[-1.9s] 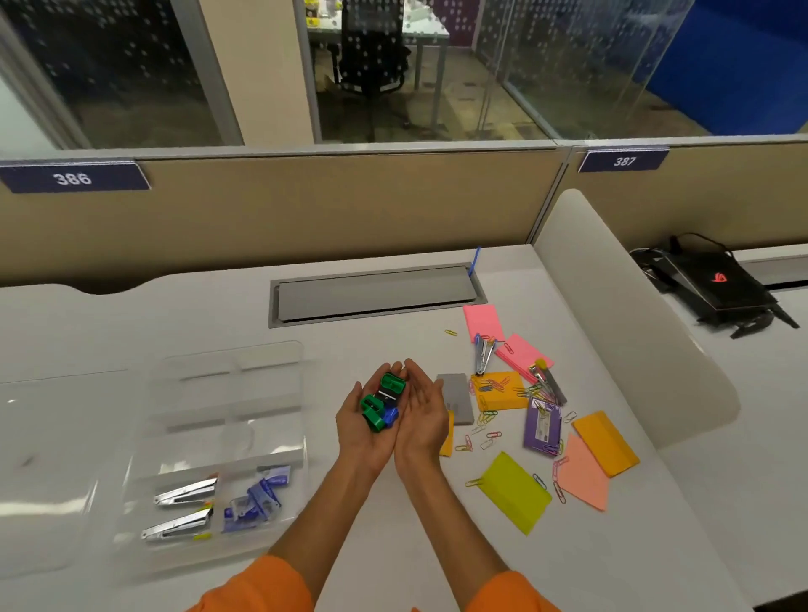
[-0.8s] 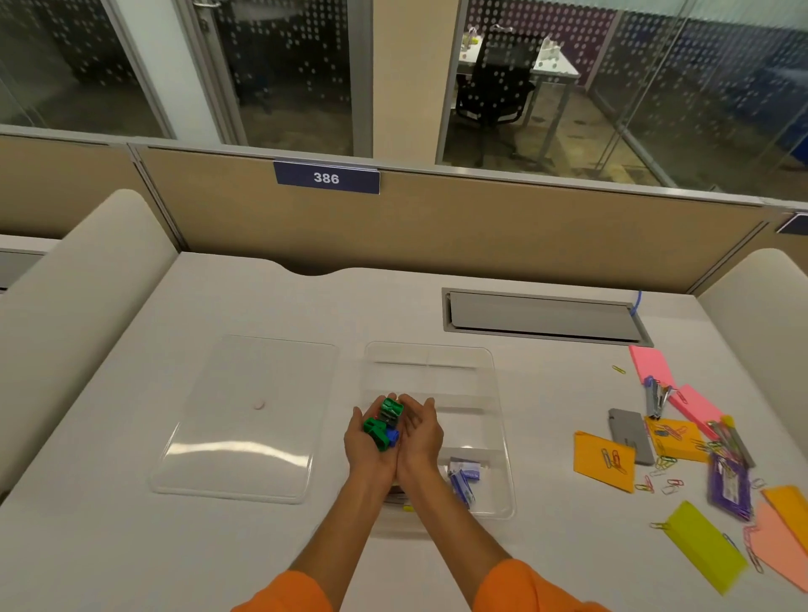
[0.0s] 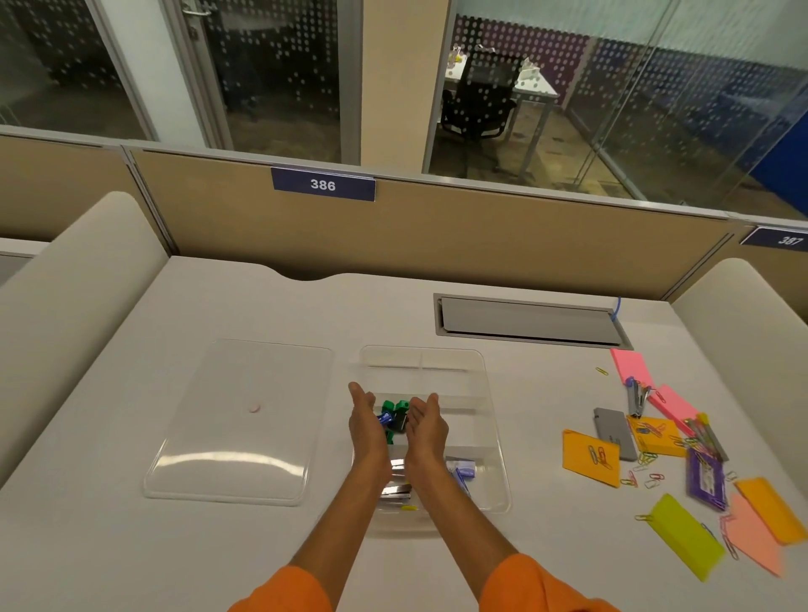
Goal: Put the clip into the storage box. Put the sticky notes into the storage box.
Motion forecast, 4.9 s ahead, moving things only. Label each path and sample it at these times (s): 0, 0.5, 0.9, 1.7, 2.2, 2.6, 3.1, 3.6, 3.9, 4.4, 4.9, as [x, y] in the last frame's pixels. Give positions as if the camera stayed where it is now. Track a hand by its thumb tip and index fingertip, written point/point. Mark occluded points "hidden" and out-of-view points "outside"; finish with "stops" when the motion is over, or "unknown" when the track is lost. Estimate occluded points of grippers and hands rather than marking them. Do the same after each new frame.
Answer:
orange sticky note pad: [591, 458] [591, 458] [591, 458] [591, 458] [582, 457] [590, 458] [596, 441] [595, 452] [592, 456] [602, 463] hidden
yellow-green sticky note pad: [686, 535] [686, 535] [686, 535] [686, 535] [686, 535] [686, 535] [686, 535] [673, 527] [670, 526] [684, 525] [646, 493]
left hand: [356, 387]/[377, 392] [442, 387]/[467, 391] [552, 408]/[571, 415] [568, 448]/[556, 435] [573, 452]/[560, 439] [589, 446]/[577, 438] [599, 422]/[589, 418] [598, 434]/[584, 428] [594, 439]/[580, 431] [602, 444]/[593, 439] [627, 462]/[633, 465]
right hand: [429, 398]/[409, 401] [507, 401]/[490, 397] [621, 440]/[604, 433] [645, 477]/[639, 467] [634, 473]/[629, 462] [642, 475]/[638, 464] [711, 533]/[724, 515] [674, 549]/[694, 507] [673, 548]/[697, 503] [704, 519]/[703, 500] [676, 475]/[669, 464]

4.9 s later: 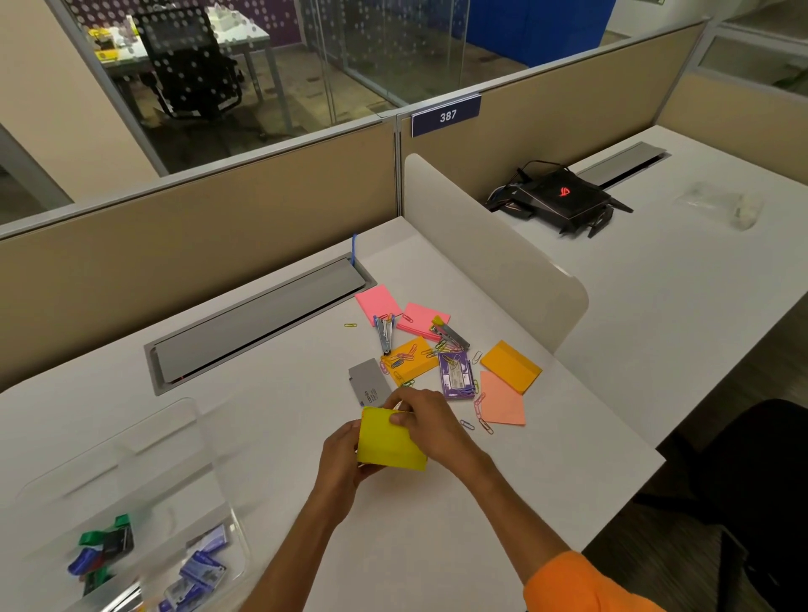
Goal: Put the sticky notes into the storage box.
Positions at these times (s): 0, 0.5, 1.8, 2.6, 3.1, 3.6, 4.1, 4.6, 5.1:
yellow-green sticky note pad: [390, 438] [394, 440] [391, 439] [419, 469] [422, 444] [419, 443] [420, 444] hidden hidden
peach sticky note pad: [501, 399] [501, 399] [512, 411] [399, 441] [390, 442] [386, 442] [386, 443] hidden hidden
orange sticky note pad: [511, 366] [511, 366] [511, 366] [511, 366] [495, 367] [495, 366] [451, 388] [381, 441] [339, 448]
left hand: [357, 425]/[371, 419] [377, 433]/[376, 425] [372, 432]/[371, 423] [373, 423]/[376, 420] [373, 434]/[373, 426] [369, 433]/[368, 425] [362, 436]/[367, 428] [360, 430]/[358, 426] [321, 445]/[316, 433]
right hand: [392, 413]/[387, 404] [406, 405]/[405, 395] [533, 422]/[535, 419] [423, 422]/[423, 403] [496, 384]/[522, 383] [495, 382]/[522, 380] [466, 376]/[469, 363] [388, 420]/[395, 402] [335, 478]/[354, 398]

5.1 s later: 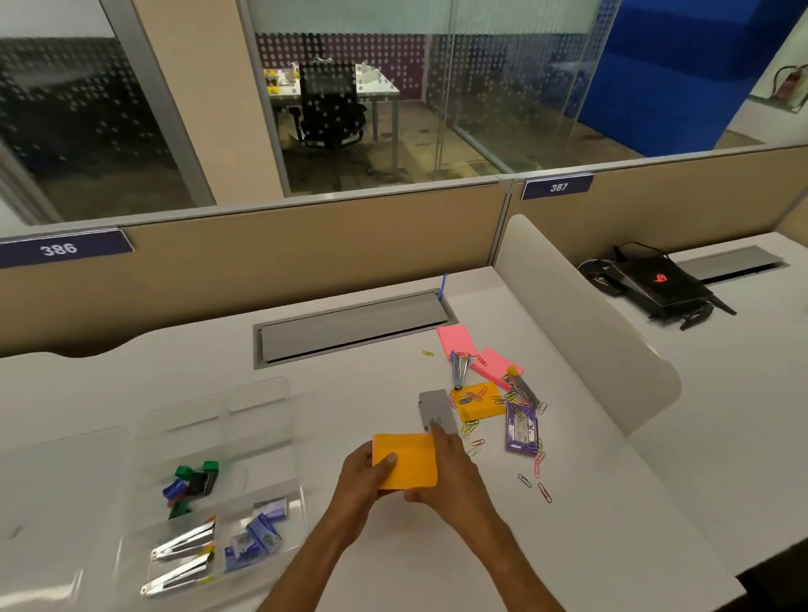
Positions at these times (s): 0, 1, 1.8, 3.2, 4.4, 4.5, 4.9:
orange sticky note pad: [405, 461] [244, 459] [266, 470] stops
left hand: [394, 452]/[388, 441] [221, 466]/[226, 457] [243, 469]/[237, 451] [438, 380]/[440, 363] [458, 349]/[452, 325] [459, 350]/[454, 326] [465, 335]/[464, 325]
right hand: [398, 488]/[429, 419] [282, 477]/[302, 436] [299, 475]/[306, 456] [517, 354]/[517, 351] [506, 364]/[510, 357] [508, 363]/[513, 356] [514, 361]/[517, 353]

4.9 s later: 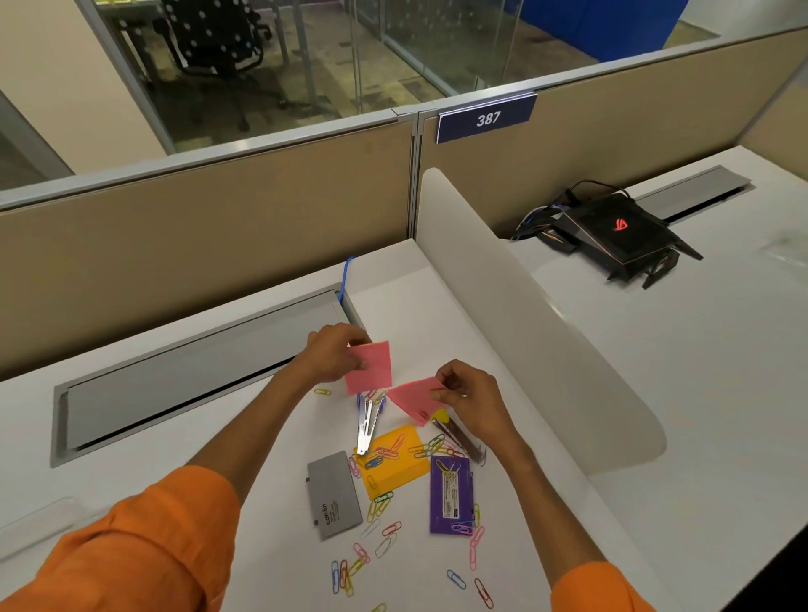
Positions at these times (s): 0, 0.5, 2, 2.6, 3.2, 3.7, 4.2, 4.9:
pink sticky note pad: [370, 366] [359, 367] outside outside outside outside stops
pink sticky note pad: [418, 397] [418, 384] outside outside hidden hidden hidden hidden
left hand: [368, 363]/[368, 345] [335, 359]/[343, 358] outside outside outside outside/[173, 595] [317, 563]/[318, 529] [374, 530]/[377, 479]
right hand: [436, 398]/[438, 389] [432, 374]/[427, 359] outside outside outside [345, 564]/[361, 539] [413, 485]/[418, 465] [414, 434]/[421, 421]

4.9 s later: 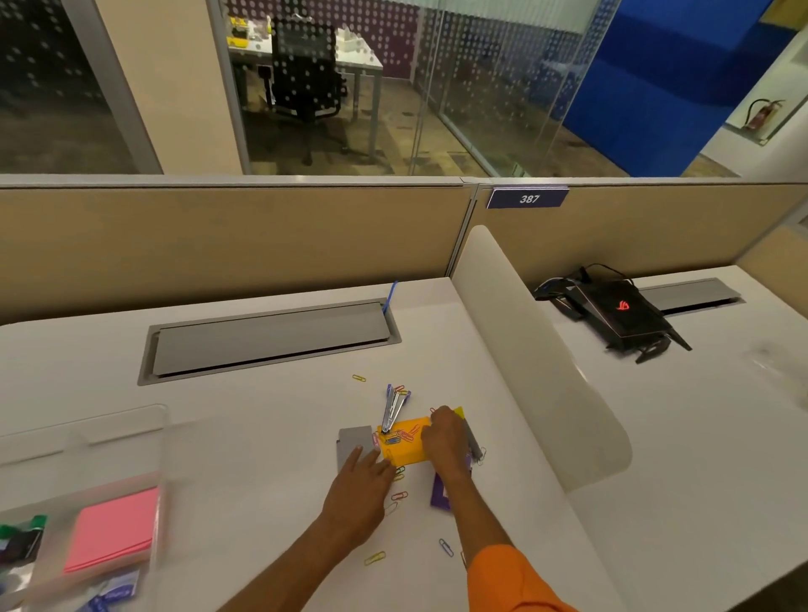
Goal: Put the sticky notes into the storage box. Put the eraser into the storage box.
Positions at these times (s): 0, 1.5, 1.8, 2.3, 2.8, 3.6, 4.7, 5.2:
orange sticky note pad: [404, 442] [423, 436] [366, 453] [144, 521] [106, 516] [115, 524] stops
flat purple case with label: [441, 492] [441, 492] [441, 492] [441, 492] [441, 492] [441, 492] [454, 481] [452, 477]
left hand: [386, 491]/[396, 453] [365, 465]/[367, 454] [321, 478]/[325, 471] [81, 571]/[81, 569] [22, 560]/[39, 559] [204, 501]/[210, 484] [363, 476]/[350, 427] [366, 477]/[347, 425]
right hand: [430, 425]/[436, 417] [452, 426]/[456, 426] [392, 447]/[396, 442] [167, 515]/[178, 502] [125, 502]/[144, 492] [286, 494]/[296, 491] [439, 478]/[484, 481] [437, 480]/[480, 479]

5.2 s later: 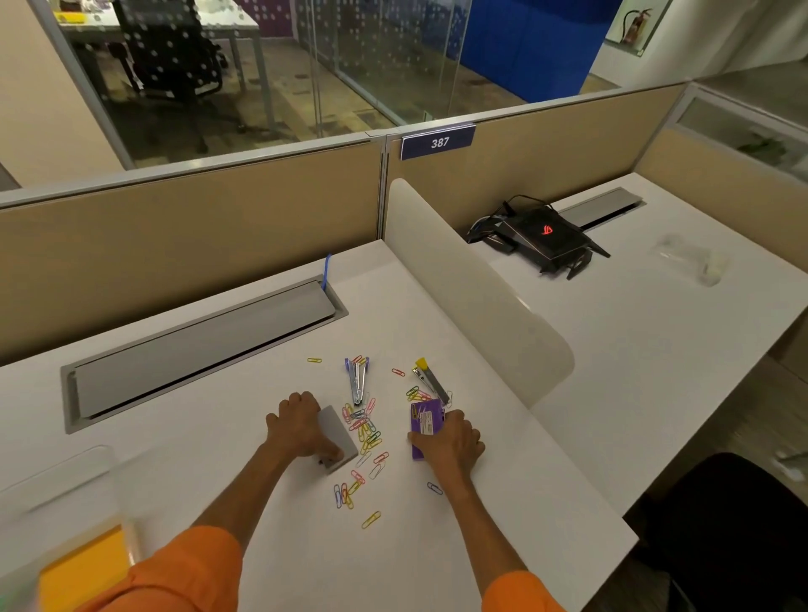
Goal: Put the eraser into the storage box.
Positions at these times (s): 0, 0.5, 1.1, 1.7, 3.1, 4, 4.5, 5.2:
flat gray case: [335, 438] [332, 441] [330, 433] [309, 453] [41, 605] outside hidden hidden
flat purple case with label: [425, 425] [428, 427] [431, 420] [399, 428] [58, 557] outside outside outside
left hand: [344, 450]/[314, 408] [344, 449]/[316, 425] [330, 413]/[325, 415] [282, 428]/[289, 435] [13, 582]/[38, 556] outside outside outside
right hand: [412, 432]/[451, 419] [435, 421]/[448, 428] [434, 413]/[449, 414] [409, 413]/[412, 407] outside/[51, 531] outside outside outside

